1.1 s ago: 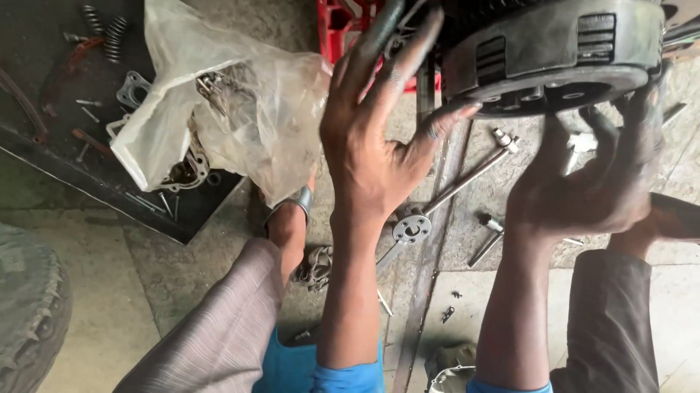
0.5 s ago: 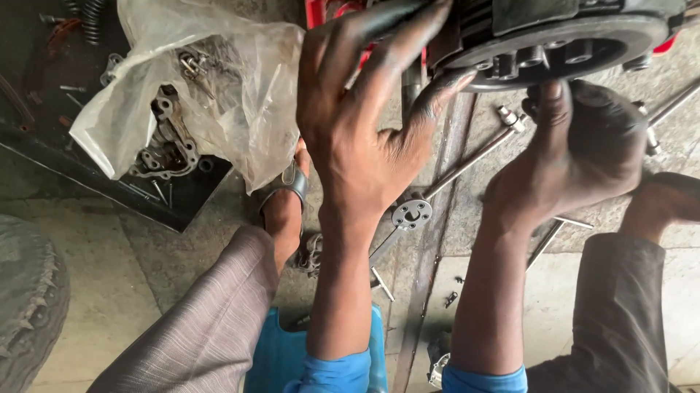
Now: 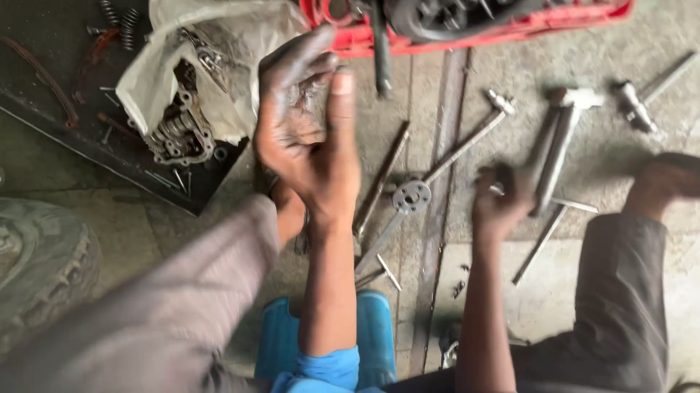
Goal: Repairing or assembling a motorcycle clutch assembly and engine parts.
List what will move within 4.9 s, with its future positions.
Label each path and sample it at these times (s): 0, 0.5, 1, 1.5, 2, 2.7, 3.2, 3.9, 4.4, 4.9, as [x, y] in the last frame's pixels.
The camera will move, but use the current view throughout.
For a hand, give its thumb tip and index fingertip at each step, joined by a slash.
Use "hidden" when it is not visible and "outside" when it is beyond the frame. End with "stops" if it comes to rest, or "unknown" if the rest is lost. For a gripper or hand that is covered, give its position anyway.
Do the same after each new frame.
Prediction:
greasy grey rag: [347, 303] outside outside outside outside outside outside outside outside outside
left hand: [344, 69]/[321, 42] [370, 347]/[377, 294] outside outside outside outside outside outside outside outside
right hand: [489, 173]/[488, 172] [329, 244]/[335, 224] outside outside outside outside outside outside outside outside

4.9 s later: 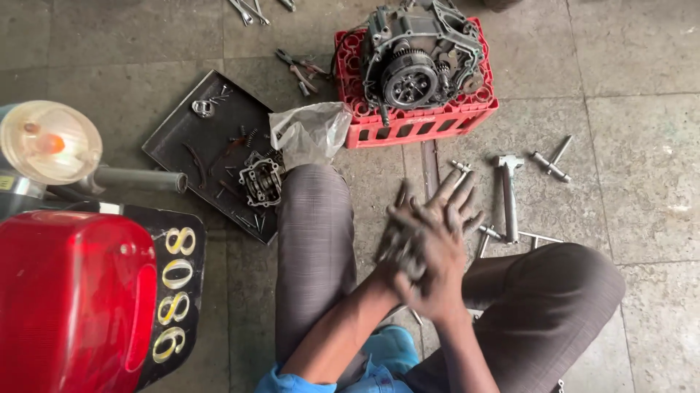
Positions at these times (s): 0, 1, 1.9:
greasy grey rag: [406, 249] [465, 176] hidden
left hand: [405, 186]/[462, 167] [469, 174]/[474, 162] [463, 259]/[463, 227]
right hand: [403, 261]/[409, 227] [519, 191]/[463, 161] [481, 202]/[477, 187]

